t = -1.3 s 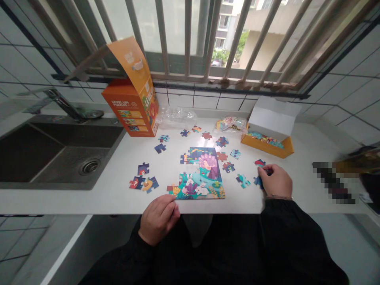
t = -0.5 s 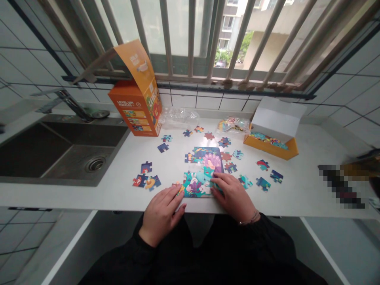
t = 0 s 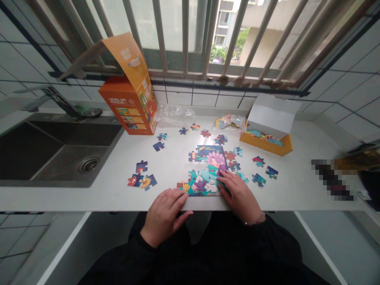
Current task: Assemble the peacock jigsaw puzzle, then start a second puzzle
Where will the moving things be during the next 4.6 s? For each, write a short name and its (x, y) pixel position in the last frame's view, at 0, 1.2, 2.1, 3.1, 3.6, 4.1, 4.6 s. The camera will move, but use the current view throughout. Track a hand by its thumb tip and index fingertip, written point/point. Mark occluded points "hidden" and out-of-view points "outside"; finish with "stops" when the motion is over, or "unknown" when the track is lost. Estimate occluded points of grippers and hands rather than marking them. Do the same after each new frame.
teal puzzle piece: (243, 177) (243, 177) (244, 176) (214, 161) (203, 163) stops
left hand: (189, 211)/(189, 197) (171, 197)/(166, 207) stops
right hand: (221, 187)/(217, 179) (279, 189)/(289, 183) (241, 179)/(248, 173) (216, 161)/(219, 162) (205, 163)/(207, 164) (206, 162)/(207, 163) (199, 169)/(200, 165)

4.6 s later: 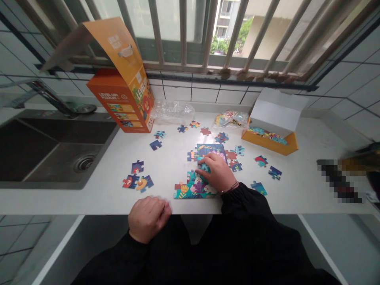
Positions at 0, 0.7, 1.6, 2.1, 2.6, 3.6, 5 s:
left hand: (167, 202)/(162, 212) (167, 202)/(162, 212) (167, 202)/(162, 212) (168, 191)/(163, 199) (160, 139)/(160, 139) (162, 138)/(162, 132) unknown
right hand: (198, 169)/(200, 165) (203, 165)/(201, 167) (208, 167)/(202, 168) stops

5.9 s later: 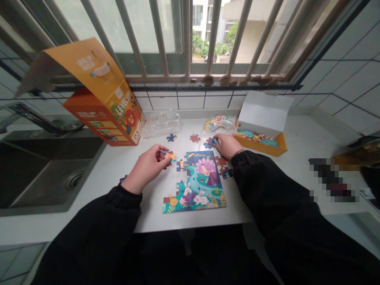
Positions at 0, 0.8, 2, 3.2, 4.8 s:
orange and yellow puzzle piece: (170, 157) (156, 177) stops
dark blue patterned puzzle piece: (211, 143) (216, 192) (204, 196) (204, 198) hidden
left hand: (171, 158)/(169, 154) (155, 187)/(155, 177) (160, 209)/(158, 215) (160, 209)/(158, 216) (192, 217)/(206, 211)
right hand: (215, 145)/(214, 139) (213, 194)/(215, 183) (207, 209)/(206, 202) (207, 208)/(207, 207) (208, 208)/(208, 208)

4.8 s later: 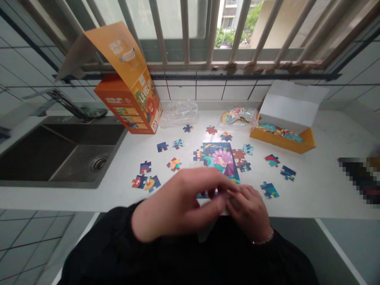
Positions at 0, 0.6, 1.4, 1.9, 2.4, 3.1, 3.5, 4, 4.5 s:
reddish-brown puzzle piece: (211, 130) (201, 146) (182, 177) (175, 180) (172, 183) (174, 187) (175, 187) (175, 189) (176, 186)

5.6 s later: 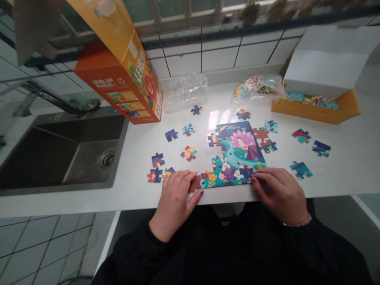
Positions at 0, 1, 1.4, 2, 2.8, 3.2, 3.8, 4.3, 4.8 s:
light blue leaf-patterned puzzle piece: (189, 130) (189, 130) (189, 130) (191, 127) (199, 173) (196, 174) (195, 182) (191, 176) (193, 177)
reddish-brown puzzle piece: (195, 184) (192, 183) (186, 169) (175, 157) stops
left hand: (199, 190)/(197, 176) (195, 188)/(195, 176) (189, 173)/(191, 165) (192, 133)/(190, 129) (203, 172)/(187, 173) (197, 177)/(188, 177) (196, 184)/(183, 184) (190, 185)/(192, 183) (191, 187)/(200, 180)

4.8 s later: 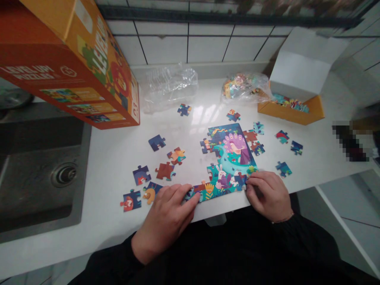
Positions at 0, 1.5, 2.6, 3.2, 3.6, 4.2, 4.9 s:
light blue leaf-patterned puzzle piece: (190, 194) (196, 178) (196, 181) stops
dark blue patterned puzzle piece: (241, 181) (242, 165) (283, 149) stops
left hand: (190, 206)/(199, 196) (201, 184)/(204, 178) (201, 196)/(202, 187) (189, 196)/(190, 191) (194, 197)/(194, 198) stops
right hand: (249, 187)/(247, 184) (249, 174)/(248, 169) (293, 158)/(291, 155) (288, 178)/(280, 162) (287, 180)/(285, 174) (283, 176)/(285, 166) (284, 176)/(282, 164)

